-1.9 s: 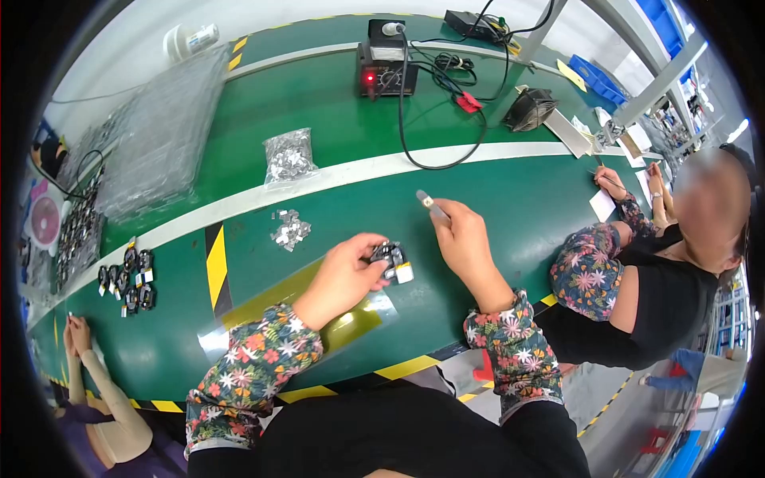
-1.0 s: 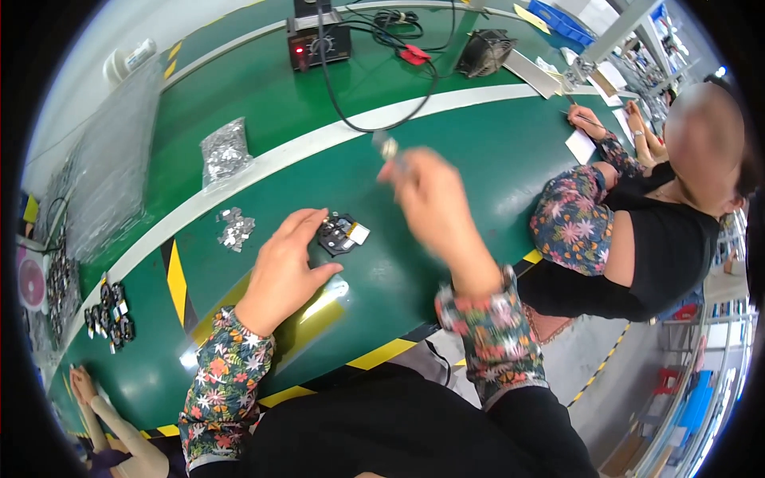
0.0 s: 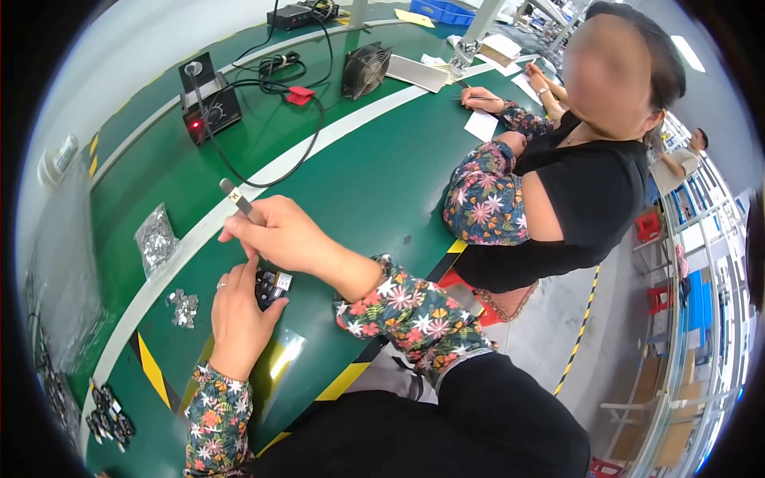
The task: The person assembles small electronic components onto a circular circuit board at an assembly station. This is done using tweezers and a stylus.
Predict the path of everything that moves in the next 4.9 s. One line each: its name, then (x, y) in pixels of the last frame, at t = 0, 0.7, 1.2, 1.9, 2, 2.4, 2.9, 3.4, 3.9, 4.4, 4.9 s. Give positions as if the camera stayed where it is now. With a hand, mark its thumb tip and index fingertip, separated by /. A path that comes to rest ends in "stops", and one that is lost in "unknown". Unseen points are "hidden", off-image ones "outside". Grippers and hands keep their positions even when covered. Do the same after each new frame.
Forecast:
metal tweezers: (246, 207) (243, 261) (241, 288) (252, 346) (253, 342) (261, 344) (261, 357) (263, 357) (242, 324) (271, 262) (313, 297)
round black circuit board with battery: (269, 286) (234, 323) (228, 344) (233, 350) (233, 350) (236, 351) (235, 362) (240, 368) (240, 354) (186, 354) (278, 371)
left hand: (285, 305)/(260, 260) (248, 341)/(218, 291) (229, 346)/(216, 323) (232, 349)/(225, 326) (230, 348)/(224, 325) (236, 354)/(225, 329) (218, 345)/(225, 338) (224, 344)/(230, 348) (238, 354)/(235, 336) (173, 346)/(169, 333) (274, 362)/(277, 350)
right hand: (232, 228)/(233, 249) (241, 310)/(237, 296) (239, 337)/(230, 316) (235, 332)/(226, 334) (238, 333)/(231, 334) (239, 333)/(232, 334) (238, 343)/(230, 343) (240, 346)/(234, 346) (243, 336)/(235, 327) (261, 243)/(262, 269) (305, 309)/(300, 302)

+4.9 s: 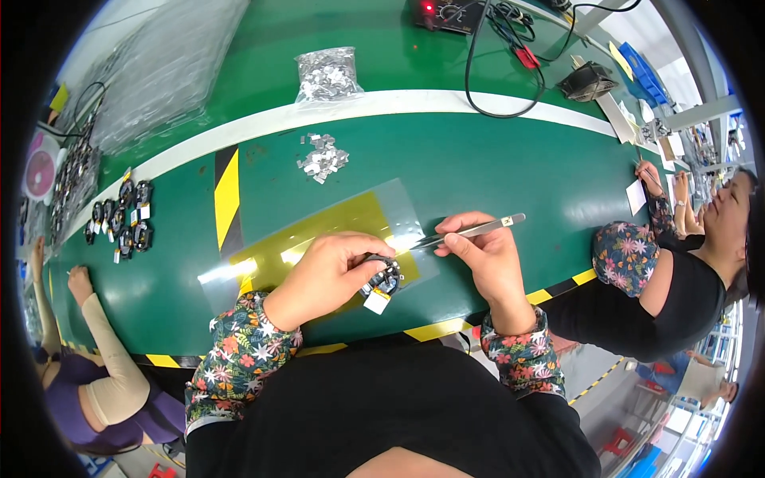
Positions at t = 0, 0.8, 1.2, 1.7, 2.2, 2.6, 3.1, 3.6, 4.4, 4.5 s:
metal tweezers: (469, 232) (465, 221) (444, 111) (311, 135) (370, 175) (379, 233) (375, 257) (374, 257) (393, 205) (393, 206)
round black circuit board with battery: (381, 276) (386, 279) (381, 267) (374, 251) (368, 236) (363, 235) (362, 235) (359, 236) (368, 239) (368, 240)
left hand: (382, 265)/(394, 256) (390, 270)/(400, 257) (386, 256)/(396, 245) (378, 240)/(386, 227) (368, 231)/(374, 215) (368, 234)/(375, 213) (370, 236)/(375, 214) (371, 240)/(374, 213) (370, 237)/(377, 213) (370, 240)/(379, 217)
right hand: (452, 237)/(450, 228) (458, 219)/(450, 205) (413, 118)/(402, 117) (324, 137)/(317, 131) (360, 178)/(367, 173) (386, 222)/(383, 218) (387, 229)/(382, 225) (389, 230)/(381, 226) (380, 230)/(389, 214) (379, 231)/(389, 215)

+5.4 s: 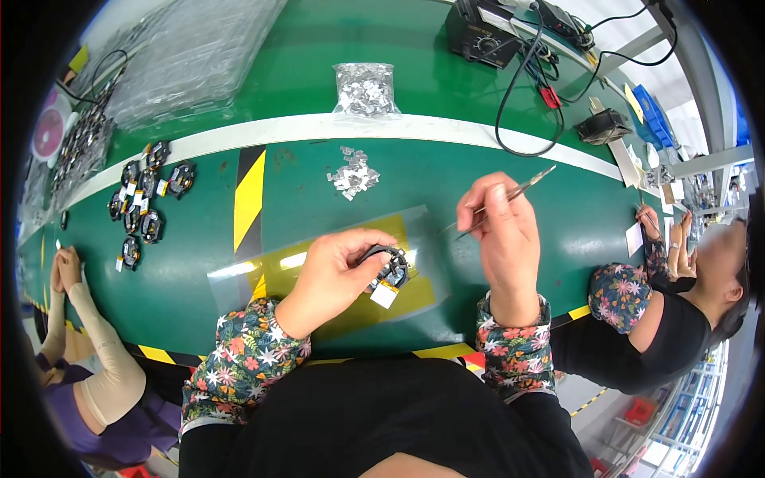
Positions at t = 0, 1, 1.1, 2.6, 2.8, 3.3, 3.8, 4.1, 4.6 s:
metal tweezers: (507, 201) (382, 262) (382, 262) (463, 218) (459, 214) (447, 213) (442, 215) (440, 219) (489, 205)
round black circuit board with battery: (386, 266) (386, 264) (385, 264) (392, 269) (392, 271) (396, 278) (393, 284) (393, 287) (381, 285)
left hand: (392, 260)/(402, 244) (387, 269)/(399, 245) (388, 268)/(399, 245) (387, 268)/(399, 248) (386, 273)/(400, 251) (389, 283)/(404, 259) (394, 283)/(401, 265) (396, 279)/(404, 266) (393, 276)/(405, 269)
right hand: (499, 186)/(473, 206) (412, 259)/(413, 254) (413, 259)/(412, 255) (446, 228)/(444, 211) (441, 225)/(438, 204) (426, 233)/(420, 206) (421, 238)/(415, 213) (422, 242)/(413, 219) (463, 218)/(457, 210)

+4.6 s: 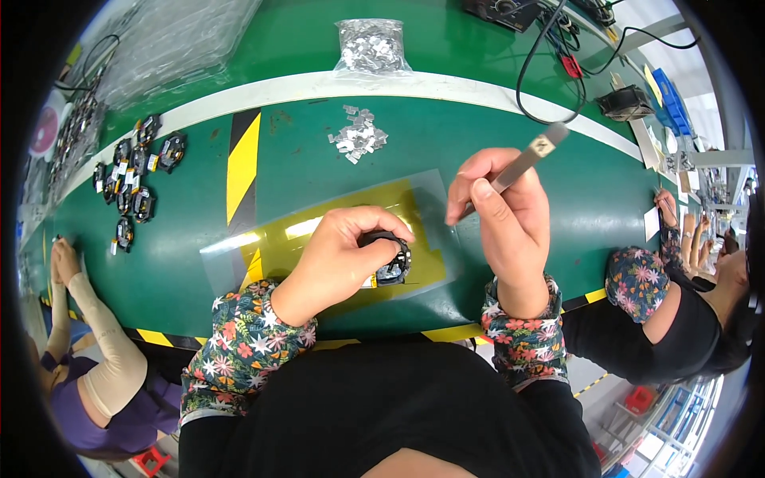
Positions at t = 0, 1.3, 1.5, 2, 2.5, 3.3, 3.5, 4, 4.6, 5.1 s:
metal tweezers: (512, 172) (407, 202) (426, 187) (543, 203) (503, 258) (495, 250) (502, 243) (504, 215) stops
round black circuit board with battery: (387, 258) (395, 239) (394, 233) (400, 237) (433, 212) (431, 208) (431, 208) (435, 209) stops
left hand: (400, 248)/(414, 241) (389, 231)/(406, 213) (387, 229)/(402, 206) (395, 239)/(419, 219) (424, 213)/(436, 181) (413, 280)/(438, 266) (410, 280)/(432, 268) (419, 233)/(423, 220) (421, 236)/(424, 220) (421, 236)/(433, 218)
right hand: (482, 186)/(474, 176) (407, 218)/(415, 207) (413, 201)/(425, 199) (533, 202)/(511, 204) (488, 256)/(479, 246) (481, 246)/(474, 229) (500, 236)/(487, 222) (496, 207)/(494, 206) (488, 204)/(488, 206) (486, 207)/(486, 208)

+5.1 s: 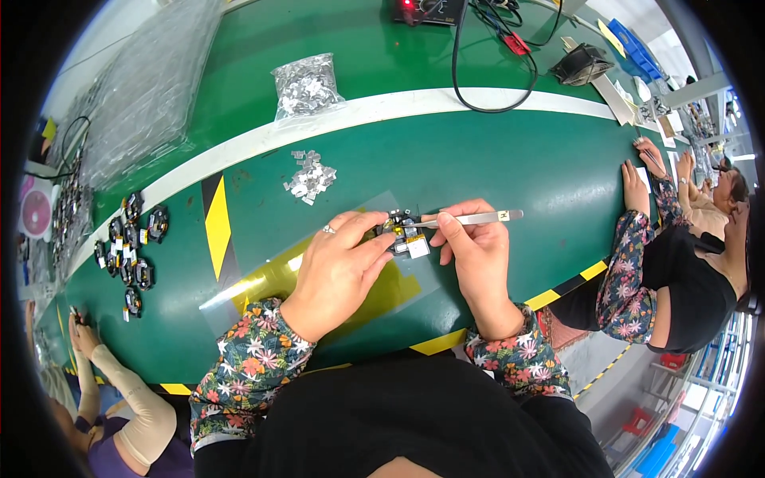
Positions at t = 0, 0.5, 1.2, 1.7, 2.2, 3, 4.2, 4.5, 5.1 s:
metal tweezers: (466, 220) (465, 221) (477, 249) (478, 254) (492, 244) (565, 240) (495, 222) (455, 233) (342, 293)
round black circuit board with battery: (400, 232) (402, 232) (404, 230) (405, 231) (402, 230) (450, 219) (109, 315) stops
round black circuit board with battery: (133, 206) (133, 206) (133, 206) (133, 206) (133, 206) (133, 206) (133, 206) (133, 206) (188, 209)
round black circuit board with battery: (158, 223) (158, 223) (158, 223) (158, 223) (158, 223) (158, 223) (158, 223) (158, 223) (210, 236)
round black circuit board with battery: (143, 274) (143, 274) (143, 274) (143, 274) (143, 274) (143, 274) (143, 274) (152, 274) (180, 289)
round black circuit board with battery: (130, 235) (130, 235) (130, 235) (130, 235) (130, 235) (130, 235) (130, 235) (136, 237) (164, 244)
round black circuit board with battery: (116, 229) (116, 229) (116, 229) (116, 229) (116, 229) (116, 229) (116, 229) (121, 233) (156, 223)
yellow tape sheet on clear film: (318, 276) (318, 276) (318, 276) (318, 276) (318, 276) (318, 276) (318, 276) (318, 276) (317, 292)
left hand: (390, 257)/(396, 238) (388, 258)/(399, 235) (381, 258)/(397, 230) (380, 259)/(399, 230) (382, 254)/(402, 229) (420, 241)/(446, 221) (120, 310)/(117, 312) (146, 235)/(126, 224) (220, 223)/(199, 200)
right hand: (448, 214)/(450, 215) (447, 215)/(449, 216) (449, 240)/(460, 234) (452, 247)/(460, 241) (469, 239)/(477, 230) (554, 226)/(558, 219) (489, 211)/(483, 205) (438, 220)/(429, 219) (370, 275)/(336, 266)

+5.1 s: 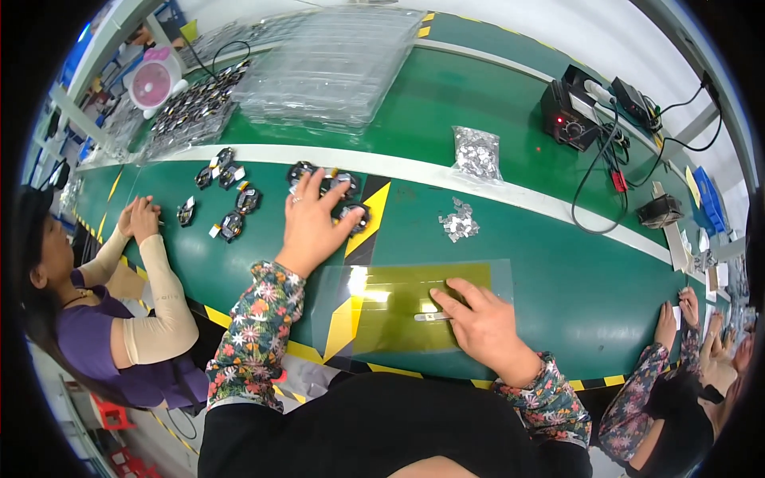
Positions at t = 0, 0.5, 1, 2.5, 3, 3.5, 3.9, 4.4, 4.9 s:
metal tweezers: (440, 315) (459, 285) (468, 299) (534, 247) (513, 255) (490, 275) (487, 254) (463, 275) (465, 276)
round black circuit board with battery: (344, 184) (360, 194) (432, 276) (459, 278) stops
round black circuit board with battery: (354, 216) (371, 235) stops
round black circuit board with battery: (297, 240) (325, 268) stops
round black circuit board with battery: (302, 196) (334, 220) stops
round black circuit board with battery: (302, 176) (310, 180) (319, 185) stops
yellow tape sheet on clear film: (412, 307) (421, 319) (444, 316) (437, 321) stops
left hand: (358, 212)/(348, 184) (362, 190)/(362, 179) (428, 263)/(438, 247) (467, 280)/(477, 261) (457, 280)/(466, 261) (455, 286)/(464, 267) (453, 284)/(463, 266) (450, 282)/(462, 266) (457, 281)/(466, 263)
right hand: (466, 312)/(449, 292) (483, 291)/(478, 279) (478, 302)/(482, 279) (510, 252)/(510, 248) (488, 266)/(491, 262) (489, 274)/(486, 266) (493, 259)/(495, 251) (468, 278)/(473, 272) (471, 280)/(477, 269)

